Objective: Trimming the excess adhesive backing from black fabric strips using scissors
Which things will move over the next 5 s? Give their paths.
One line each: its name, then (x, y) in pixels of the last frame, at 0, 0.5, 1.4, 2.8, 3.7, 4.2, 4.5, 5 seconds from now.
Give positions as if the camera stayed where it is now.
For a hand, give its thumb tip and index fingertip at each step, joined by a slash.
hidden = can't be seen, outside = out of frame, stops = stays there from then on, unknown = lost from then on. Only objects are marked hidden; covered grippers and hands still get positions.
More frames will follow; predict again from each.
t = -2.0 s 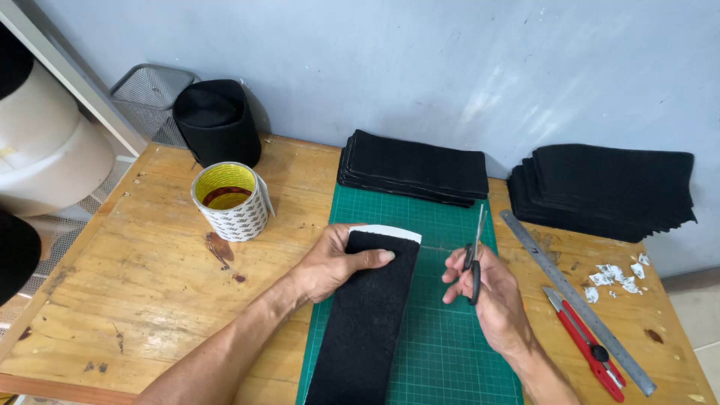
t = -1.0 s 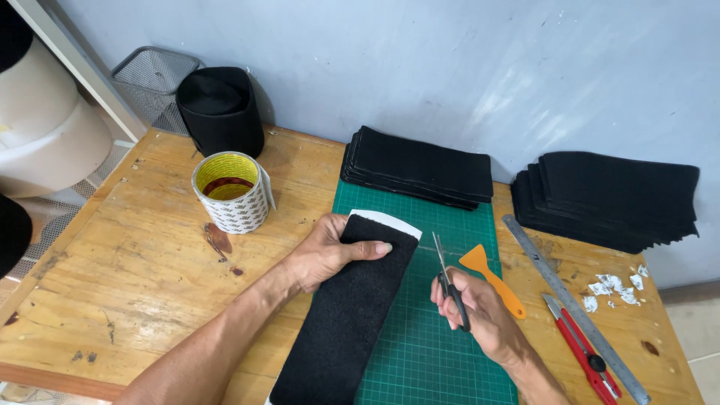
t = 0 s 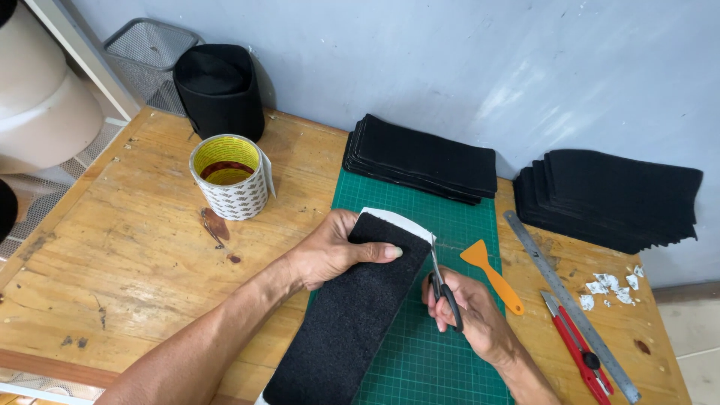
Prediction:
black fabric strip with white backing: (347, 312) (348, 312) (341, 315) (332, 320) stops
black-handled scissors: (440, 282) (440, 282) (441, 286) (449, 296) (450, 301) (450, 301) (453, 303) (467, 312)
left hand: (396, 254)/(387, 252) (396, 253)/(383, 253) (395, 256)/(388, 255) (392, 267)/(390, 263) (390, 271)/(387, 269) (394, 274)/(391, 266) (396, 275)/(393, 267) (390, 272)/(389, 269)
right hand: (445, 295)/(431, 312) (446, 293)/(432, 311) (438, 302)/(435, 313) (471, 305)/(463, 328) (465, 309)/(462, 329) (449, 324)/(462, 332) (452, 326)/(465, 335) (481, 324)/(492, 345)

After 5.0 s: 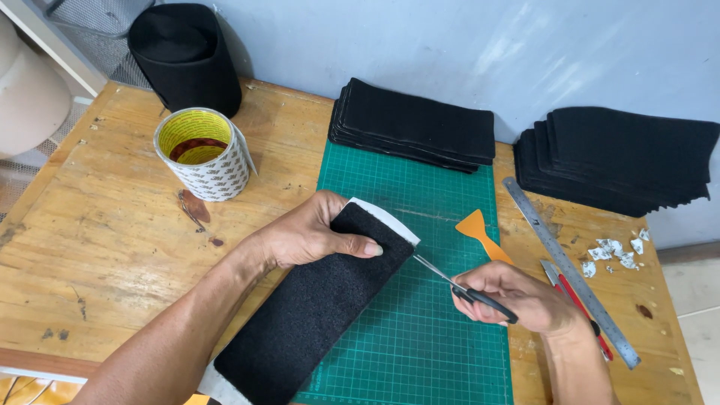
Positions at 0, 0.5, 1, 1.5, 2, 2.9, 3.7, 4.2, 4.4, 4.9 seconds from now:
black-handled scissors: (460, 289) (449, 287) (448, 285) (446, 285) (446, 284) (450, 289) (446, 286) stops
left hand: (377, 251)/(377, 247) (382, 262)/(394, 251) (382, 262)/(389, 254) (382, 260)/(388, 252) (381, 261)/(386, 254) (382, 265)/(392, 255) (382, 264)/(390, 254) stops
right hand: (474, 303)/(487, 322) (463, 301)/(465, 322) (461, 300)/(463, 318) (459, 294)/(468, 315) (450, 296)/(467, 313) (464, 302)/(464, 322) (460, 301)/(462, 320) (453, 294)/(465, 318) (456, 295)/(464, 318) (470, 293)/(463, 320)

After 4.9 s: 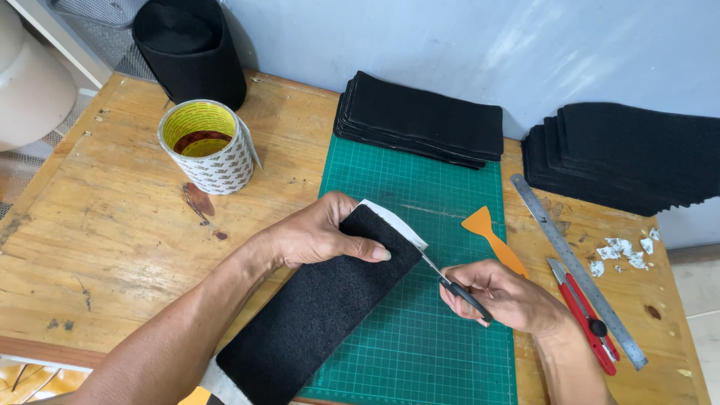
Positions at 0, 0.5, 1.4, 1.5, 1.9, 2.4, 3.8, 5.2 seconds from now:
black fabric strip with white backing: (319, 305) (320, 304) (321, 306) (323, 310) (326, 317) (327, 318) (318, 306) (335, 312)
black-handled scissors: (447, 282) (449, 283) (495, 271) (522, 244) (444, 238) (462, 230) (464, 253) (507, 323)
left hand: (384, 258)/(396, 245) (384, 257)/(396, 244) (386, 261)/(398, 245) (391, 266)/(403, 251) (400, 280)/(407, 273) (399, 283)/(406, 274) (380, 257)/(362, 183) (397, 267)/(394, 264)
right hand: (477, 292)/(469, 318) (455, 298)/(463, 316) (527, 296)/(485, 308) (527, 287)/(486, 265) (427, 272)/(451, 232) (445, 265)/(480, 227) (452, 278)/(478, 281) (523, 334)/(518, 362)

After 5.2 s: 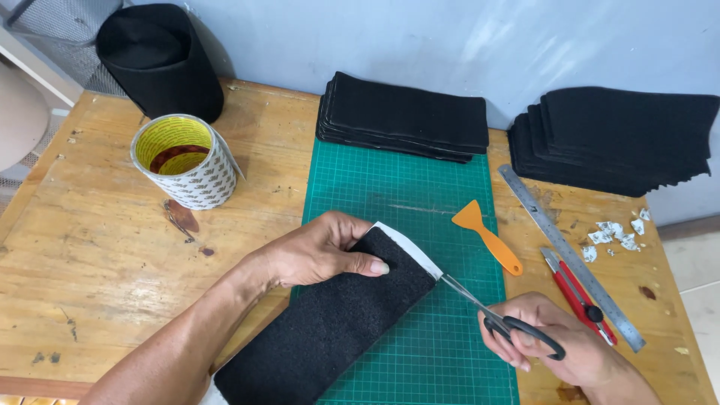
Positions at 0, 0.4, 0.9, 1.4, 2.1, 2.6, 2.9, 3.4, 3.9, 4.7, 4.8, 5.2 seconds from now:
black-handled scissors: (498, 320) (487, 317) (479, 314) (459, 307) (455, 310) (453, 311) (451, 312) (452, 316) (457, 321) (447, 316) (446, 317) (457, 326)
left hand: (385, 271)/(382, 268) (385, 272)/(388, 270) (384, 273)/(383, 270) (386, 278)/(385, 276) (384, 284)/(395, 277) (388, 270)/(394, 272) (388, 271)/(390, 274) (391, 276)/(392, 281) (385, 272)/(389, 273) (386, 279)/(388, 283) stops
right hand: (514, 332)/(513, 358) (494, 332)/(511, 354) (493, 325)/(504, 351) (458, 324)/(484, 335) (455, 319)/(473, 344) (459, 319)/(466, 344) (460, 321)/(465, 346) (455, 334)/(468, 347) (465, 337)/(466, 357) (464, 326)/(458, 351) (459, 325)/(454, 350) (473, 345)/(471, 366)

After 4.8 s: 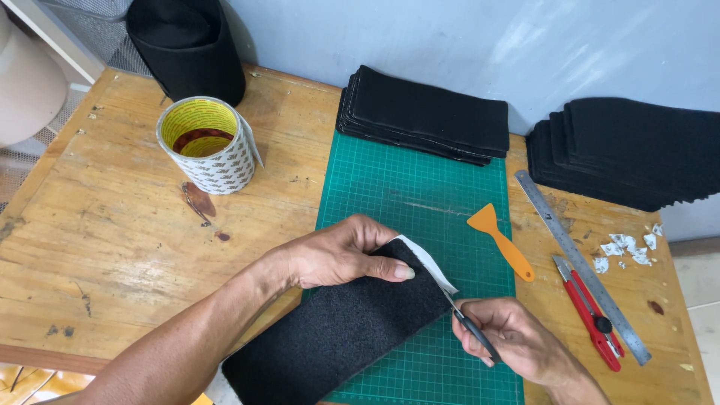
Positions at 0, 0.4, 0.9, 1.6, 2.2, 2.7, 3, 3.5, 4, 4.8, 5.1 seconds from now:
black fabric strip with white backing: (340, 326) (339, 327) (342, 339) (340, 339) (342, 338) (343, 341) (341, 341) (343, 341) (343, 340) (342, 345) (342, 349)
black-handled scissors: (462, 317) (475, 328) (465, 323) (461, 324) (466, 325) (463, 325) (461, 324) (463, 325) (463, 324) (457, 325) (457, 327)
left hand: (408, 276)/(406, 279) (409, 277)/(408, 281) (412, 292)/(424, 292) (411, 288)/(421, 289) (412, 278)/(432, 279) (414, 285)/(435, 285) (413, 283)/(433, 283) (413, 280)/(435, 279) (412, 282)/(435, 280) (415, 287)/(432, 293) (416, 292)/(409, 305)
right hand: (477, 326)/(468, 351) (494, 347)/(485, 368) (468, 338)/(476, 356) (465, 331)/(477, 353) (466, 340)/(472, 361) (462, 336)/(480, 363) (459, 336)/(475, 356) (464, 339)/(477, 363) (463, 339)/(481, 356) (464, 333)/(472, 361) (467, 333)/(466, 356)

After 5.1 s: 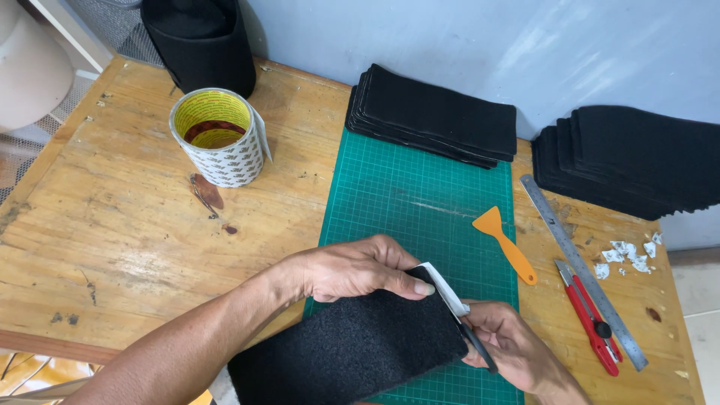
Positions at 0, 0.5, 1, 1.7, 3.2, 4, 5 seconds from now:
black fabric strip with white backing: (352, 345) (351, 348) (350, 348) (360, 309) (408, 295) stops
black-handled scissors: (464, 327) (462, 328) (458, 326) (496, 263) (492, 230) (510, 229) (510, 229)
white adhesive backing offcut: hidden hidden hidden (481, 234) (466, 209) (473, 233) (459, 235)
left hand: (426, 292)/(418, 304) (428, 295)/(426, 307) (428, 295)/(412, 307) (438, 241)/(414, 258) (454, 215)/(458, 196) (469, 248)/(471, 226) (451, 235)/(452, 212)
right hand: (475, 334)/(472, 356) (468, 339)/(466, 359) (487, 333)/(473, 361) (469, 279)/(475, 289) (475, 265)/(473, 272) (488, 225)/(480, 227) (458, 247)/(460, 236)

